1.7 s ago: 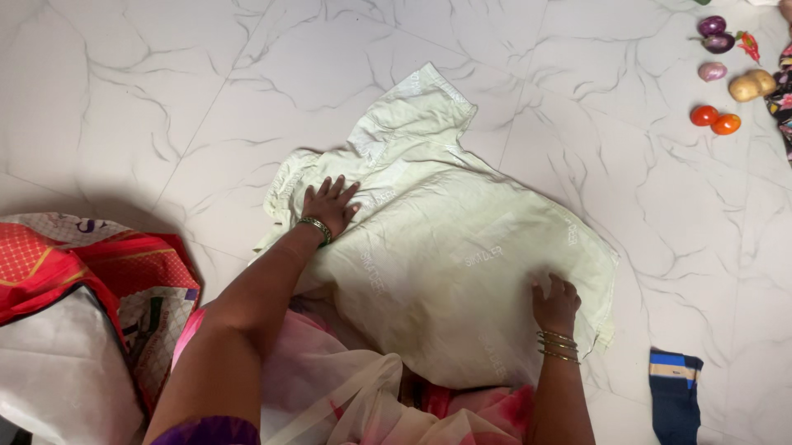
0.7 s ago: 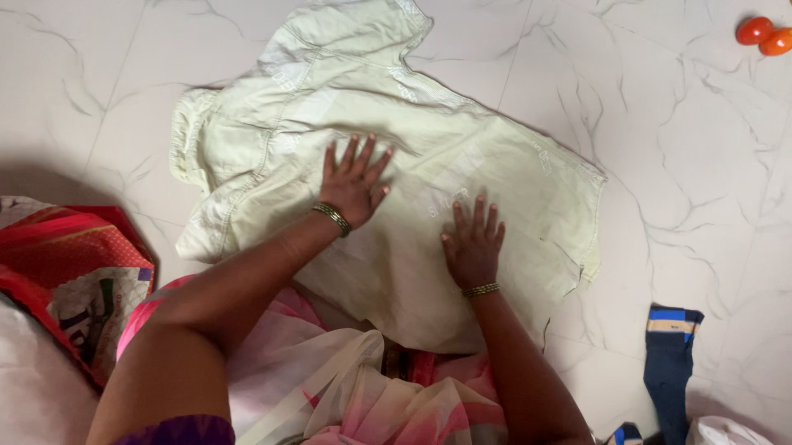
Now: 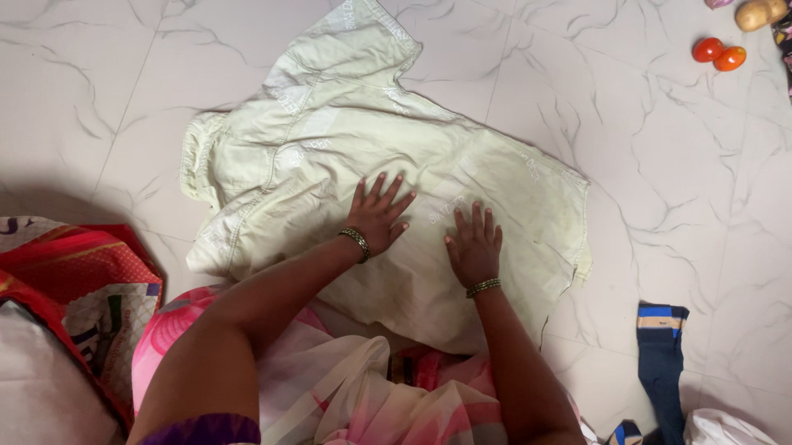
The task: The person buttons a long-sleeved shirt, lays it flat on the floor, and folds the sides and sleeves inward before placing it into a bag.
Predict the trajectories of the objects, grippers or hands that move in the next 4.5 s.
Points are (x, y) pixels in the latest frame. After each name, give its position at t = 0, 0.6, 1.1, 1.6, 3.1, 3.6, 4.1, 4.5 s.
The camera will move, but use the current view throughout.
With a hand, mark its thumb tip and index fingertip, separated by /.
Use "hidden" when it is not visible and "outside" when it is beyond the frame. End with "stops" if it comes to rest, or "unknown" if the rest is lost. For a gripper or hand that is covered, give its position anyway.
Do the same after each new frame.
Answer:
pale green shirt: (390, 179) (402, 184) (394, 191) (414, 182) (607, 176) (442, 145) (419, 194) (413, 182)
left hand: (404, 227)/(411, 193) (399, 231)/(410, 203) (235, 203)/(194, 179) (250, 193)/(235, 189) (306, 50)/(310, 47) (254, 162)/(252, 149) (266, 245)/(269, 199) (283, 200)/(245, 160)
right hand: (446, 238)/(458, 210) (436, 249)/(440, 220) (453, 295)/(459, 278) (491, 298)/(497, 281) outside (655, 277)/(643, 259) (560, 305)/(551, 291) (542, 309)/(545, 288)

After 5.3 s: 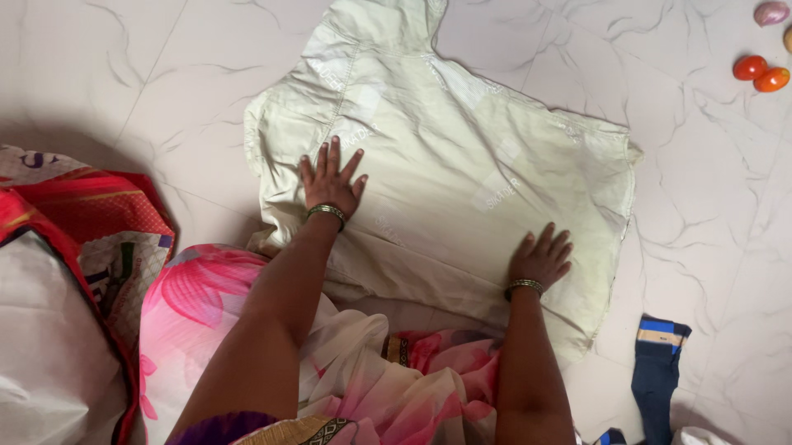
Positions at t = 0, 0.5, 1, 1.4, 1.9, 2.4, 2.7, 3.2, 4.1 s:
pale green shirt: (445, 185) (438, 188) (452, 188) (448, 194) (444, 200) (435, 202) (427, 205) (427, 214) (430, 220)
left hand: (366, 178)/(361, 148) (416, 206)/(415, 170) (420, 243)/(423, 210) (416, 254)/(417, 220) (422, 288)/(410, 250) (381, 302)/(377, 293) (393, 314)/(387, 304) (407, 212)/(402, 181) (392, 205)/(381, 171)
right hand: (530, 235)/(554, 223) (505, 223)/(530, 206) (467, 233)/(485, 211) (464, 247)/(482, 225) (451, 283)/(477, 264) (438, 327)/(443, 315) (437, 328)/(440, 320) (436, 256)/(452, 235) (557, 231)/(581, 223)

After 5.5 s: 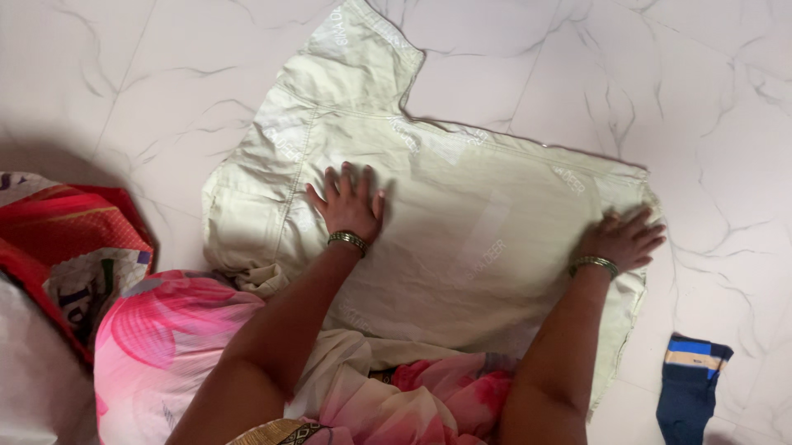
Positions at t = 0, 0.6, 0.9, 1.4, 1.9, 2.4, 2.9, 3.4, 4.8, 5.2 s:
pale green shirt: (433, 222) (453, 176) (440, 185) (453, 183) (453, 221) (448, 233) (447, 235) (441, 233) (450, 231) (448, 227)
left hand: (382, 197)/(370, 166) outside outside outside (329, 172)/(336, 168) (367, 195)/(342, 151) (359, 231)/(375, 229) (376, 270)/(382, 232) (361, 201)/(373, 193) (345, 186)/(351, 178)
right hand: (614, 215)/(646, 212) (659, 133)/(688, 109) (666, 151)/(694, 127) (685, 184)/(686, 175) (620, 273)/(616, 261) (598, 281)/(601, 274) (618, 282)/(619, 269) (642, 266)/(647, 255) (687, 258)/(691, 258) (676, 264)/(677, 260)

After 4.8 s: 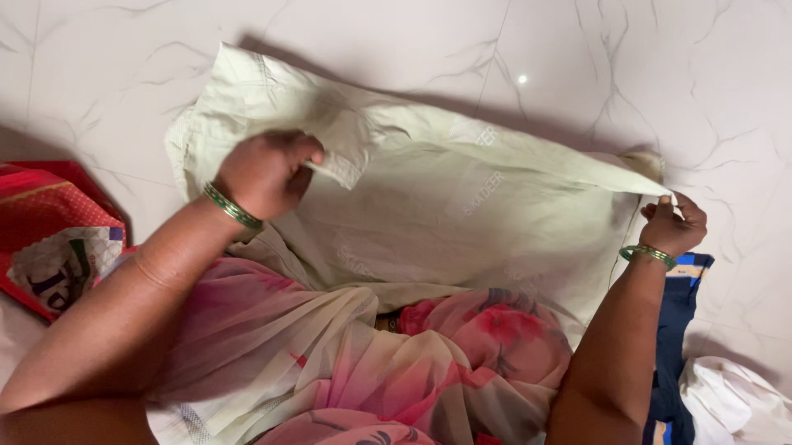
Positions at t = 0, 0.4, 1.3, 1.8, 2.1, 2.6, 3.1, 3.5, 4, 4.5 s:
pale green shirt: (415, 192) (413, 188) (425, 162) (422, 211) (415, 212) (412, 205) (417, 211) (414, 211) (419, 204) (406, 192)
left hand: (303, 170)/(315, 160) (288, 155)/(293, 144) unknown
right hand: (667, 195)/(671, 195) (655, 203)/(657, 198) (686, 133)/(696, 123) (633, 228)/(637, 217) (627, 232)/(627, 221) (630, 217)/(637, 217) (635, 181)/(652, 192) (630, 176)/(637, 186) (670, 179)/(667, 185) (458, 137)/(470, 103)

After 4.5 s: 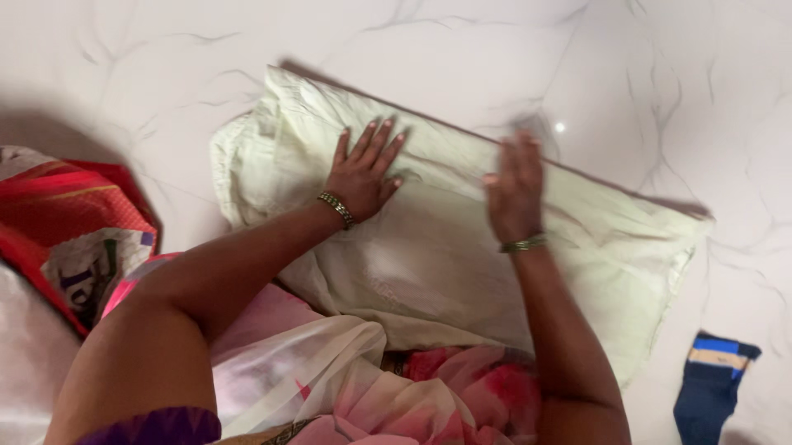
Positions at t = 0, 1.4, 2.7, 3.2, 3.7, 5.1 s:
pale green shirt: (445, 222) (490, 152) (485, 178) (482, 174) (489, 181) (484, 186)
left hand: (394, 172)/(393, 128) (444, 92)/(457, 50) (344, 205)/(324, 193) (315, 188)/(310, 176) (303, 203)/(275, 166) (340, 118)/(324, 122)
right hand: (498, 176)/(512, 146) (631, 136)/(663, 109) (562, 252)/(566, 245) (545, 257)/(550, 250) (509, 270)/(515, 250) (482, 279)/(482, 276)

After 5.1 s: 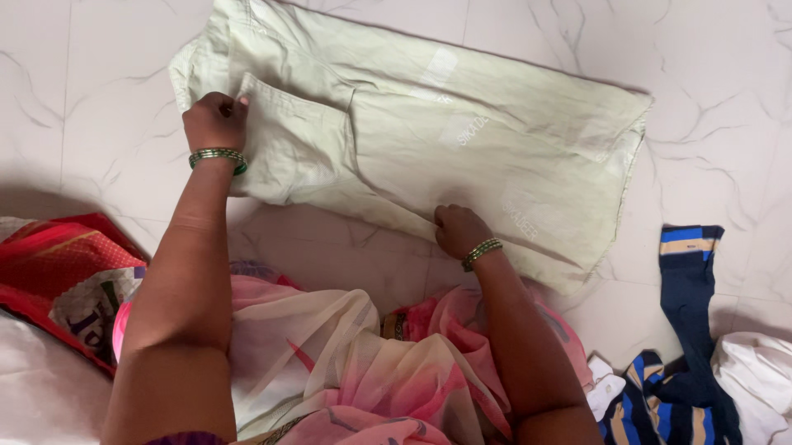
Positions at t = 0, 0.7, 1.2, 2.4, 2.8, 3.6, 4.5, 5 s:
pale green shirt: (415, 136) (402, 131) (412, 131) (418, 136) (414, 136) (410, 119) stops
left hand: (247, 102)/(232, 110) (335, 232)/(350, 169) (332, 215)/(351, 165) (325, 206)/(335, 161) (392, 208)/(396, 182) (391, 157)/(386, 152) (417, 204)/(426, 165) (415, 203)/(424, 165)
right hand: (438, 230)/(438, 226) (473, 231)/(470, 225) (530, 223)/(528, 218) (578, 230)/(581, 227) (599, 242)/(601, 237) (599, 207)/(608, 204) (483, 181)/(506, 154) (456, 174)/(473, 142)

